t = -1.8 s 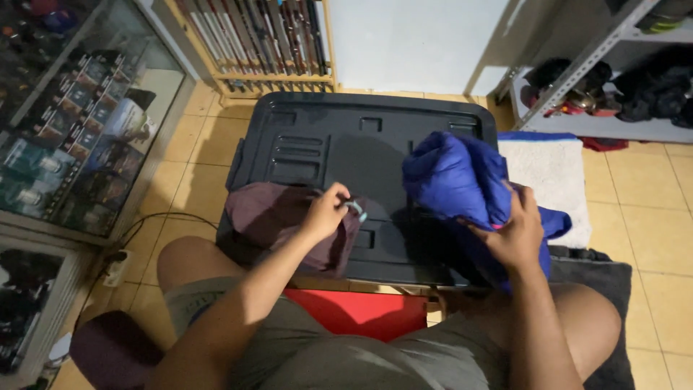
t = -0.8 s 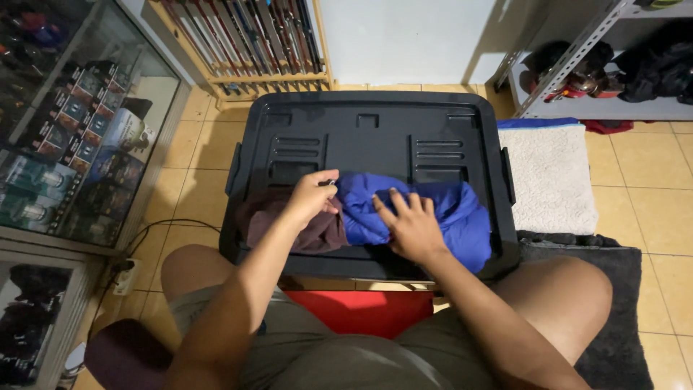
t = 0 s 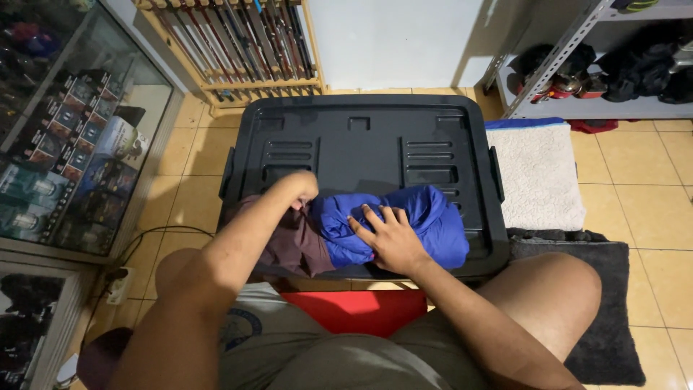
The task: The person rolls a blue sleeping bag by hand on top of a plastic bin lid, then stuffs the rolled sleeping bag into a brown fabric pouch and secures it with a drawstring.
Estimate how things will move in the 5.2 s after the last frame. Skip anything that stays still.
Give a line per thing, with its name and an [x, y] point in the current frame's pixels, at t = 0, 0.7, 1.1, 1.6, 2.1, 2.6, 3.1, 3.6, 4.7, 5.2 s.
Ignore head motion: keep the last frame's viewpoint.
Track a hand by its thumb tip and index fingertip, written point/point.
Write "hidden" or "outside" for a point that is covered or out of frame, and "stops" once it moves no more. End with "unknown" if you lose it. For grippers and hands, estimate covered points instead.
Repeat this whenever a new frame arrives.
blue rolled sleeping bag: [395, 225] [396, 228] [396, 229] [396, 230] [398, 233] [395, 230] [403, 228] [410, 229] [410, 237] [418, 236]
brown drawstring pouch: [286, 236] [284, 232] [289, 233] [279, 228] [281, 223] [289, 206] [303, 201] [307, 197] [363, 159] [356, 161]
left hand: [304, 203]/[301, 200] [327, 183]/[326, 184] [341, 207]/[334, 201] [340, 230]/[321, 232] [342, 219]/[336, 214] [351, 200]/[344, 174] [358, 211]/[360, 210] [368, 207]/[364, 207] [357, 196]/[353, 194] [375, 200]/[376, 203]
right hand: [377, 259]/[349, 220] [378, 259]/[349, 224] [374, 262]/[349, 222] [372, 264]/[349, 213] [362, 266]/[341, 221] [366, 269]/[349, 223] [367, 257]/[355, 217] [372, 250]/[364, 223] [367, 242]/[391, 191] [371, 239]/[376, 199]

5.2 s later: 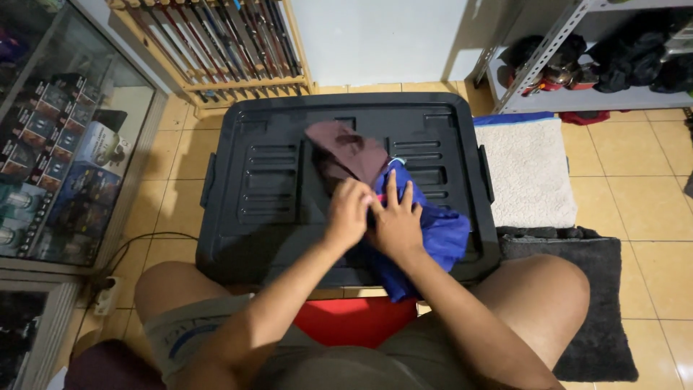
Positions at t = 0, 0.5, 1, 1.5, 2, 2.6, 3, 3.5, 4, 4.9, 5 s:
blue rolled sleeping bag: [414, 230] [410, 222] [416, 223] [431, 239] [430, 227] [426, 229] [428, 241] [414, 243] [436, 225] stops
brown drawstring pouch: [349, 155] [345, 162] [366, 155] [386, 138] [385, 114] [385, 130] [380, 155] [376, 153] [358, 164] [352, 169] [349, 171]
left hand: [369, 194]/[370, 197] [344, 209]/[344, 201] [349, 196]/[348, 189] [365, 175]/[369, 163] [345, 163]/[343, 153] [353, 184]/[349, 177] [366, 200]/[368, 203] [382, 197]/[374, 195] [375, 215]/[376, 212] [382, 224]/[382, 224] [375, 221]/[373, 221]
right hand: [366, 234]/[370, 194] [364, 241]/[374, 180] [392, 220]/[404, 167] [437, 215]/[440, 177] [440, 204]/[440, 168] [434, 204]/[438, 173] [426, 201]/[433, 172] [409, 215]/[421, 180] [396, 221]/[386, 193] [389, 230]/[385, 213] [385, 232]/[380, 213]

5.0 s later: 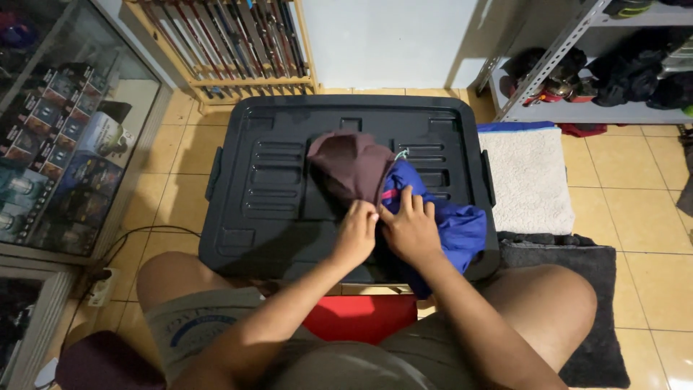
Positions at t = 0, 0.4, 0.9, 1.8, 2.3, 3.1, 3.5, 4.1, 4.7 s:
blue rolled sleeping bag: [433, 224] [425, 226] [432, 233] [417, 235] [418, 226] [423, 218] [418, 214] [415, 220] [403, 227]
brown drawstring pouch: [351, 166] [342, 164] [342, 169] [353, 172] [368, 170] [349, 159] [332, 173] [324, 183] [310, 188]
left hand: [374, 214]/[373, 215] [365, 208]/[361, 207] [393, 189]/[389, 188] [391, 238]/[383, 229] [408, 276]/[421, 247] [417, 177]/[407, 164] [396, 155]/[395, 157] [404, 179]/[406, 179] [377, 188]/[366, 183]
right hand: [384, 226]/[380, 207] [374, 228]/[381, 183] [367, 249]/[377, 211] [437, 258]/[434, 211] [433, 233]/[438, 213] [403, 250]/[404, 208] [407, 250]/[398, 217] [404, 258]/[388, 229] [378, 256]/[375, 201]

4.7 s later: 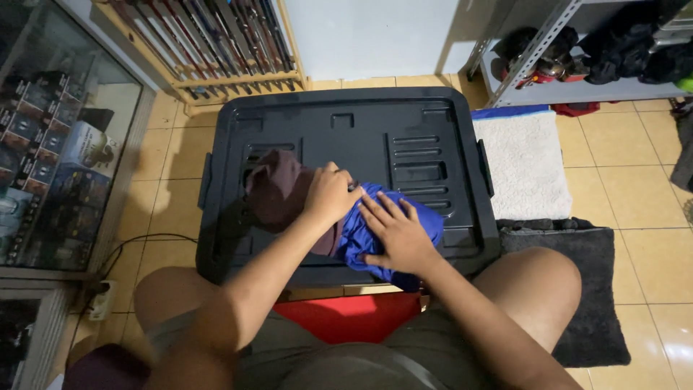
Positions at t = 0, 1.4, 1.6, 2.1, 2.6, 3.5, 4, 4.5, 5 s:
blue rolled sleeping bag: [388, 232] [396, 234] [391, 234] [402, 228] [416, 228] [405, 222] [401, 232] [384, 226] [422, 219]
brown drawstring pouch: [290, 195] [330, 166] [329, 169] [323, 171] [335, 162] [362, 150] [358, 156] [365, 140] [370, 146]
left hand: [360, 190]/[348, 185] [356, 203]/[345, 187] [345, 216]/[339, 212] [357, 203]/[352, 202] [388, 220]/[388, 221] [368, 208]/[368, 203] [361, 205]/[364, 197] [341, 193]/[340, 186] [382, 206]/[379, 204]
right hand: [364, 263]/[358, 206] [382, 234]/[377, 197] [379, 223]/[374, 194] [352, 245]/[362, 199] [362, 241]/[371, 218] [383, 220]/[397, 187] [414, 202]/[414, 196] [392, 186]/[402, 185] [434, 194]/[434, 177]

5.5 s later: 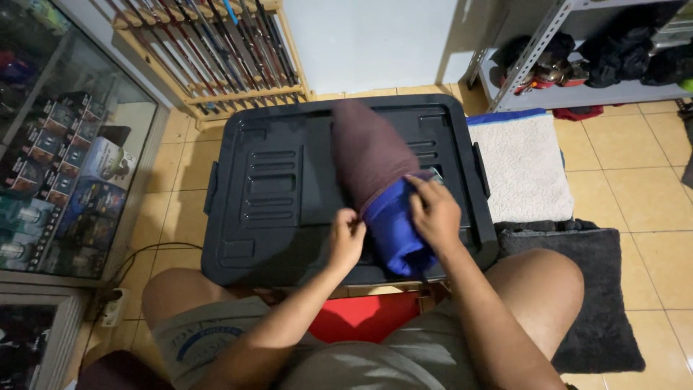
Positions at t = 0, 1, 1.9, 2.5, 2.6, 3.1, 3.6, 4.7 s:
blue rolled sleeping bag: [401, 227] [371, 229] [437, 201] [385, 214] [382, 215] [422, 217] [440, 219] [394, 229]
brown drawstring pouch: [371, 154] [330, 154] [382, 122] [356, 146] [358, 145] [364, 143] [382, 153] [367, 156]
left hand: [361, 222]/[355, 216] [379, 182]/[374, 172] [389, 189]/[387, 185] [379, 183]/[375, 178] [387, 177]/[382, 176] [404, 202]/[401, 205] [401, 222]/[401, 222] [415, 228]/[415, 223]
right hand: [413, 193]/[405, 178] [379, 240]/[386, 194] [405, 213]/[396, 189] [384, 217]/[392, 184] [382, 219]/[391, 185] [378, 223]/[380, 203] [370, 218]/[371, 203] [378, 240]/[376, 212]

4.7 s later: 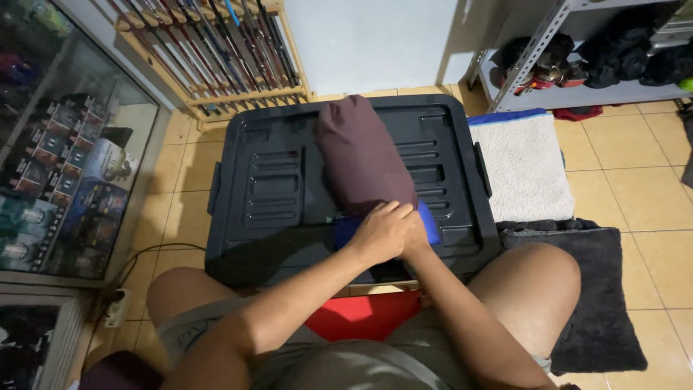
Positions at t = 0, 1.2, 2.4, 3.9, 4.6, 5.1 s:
blue rolled sleeping bag: [392, 230] [366, 228] [401, 206] [414, 209] [414, 203] [441, 210]
brown drawstring pouch: [365, 156] [318, 158] [357, 150] [356, 166] [353, 158] [387, 163]
left hand: [413, 228]/[413, 223] [375, 194]/[363, 186] [360, 206]/[359, 204] [354, 220]/[355, 218] [389, 190]/[385, 186] [402, 226]/[404, 219]
right hand: [376, 241]/[374, 212] [388, 249]/[375, 199] [379, 246]/[365, 216] [372, 241]/[371, 228] [377, 233]/[379, 216] [393, 207]/[397, 214]

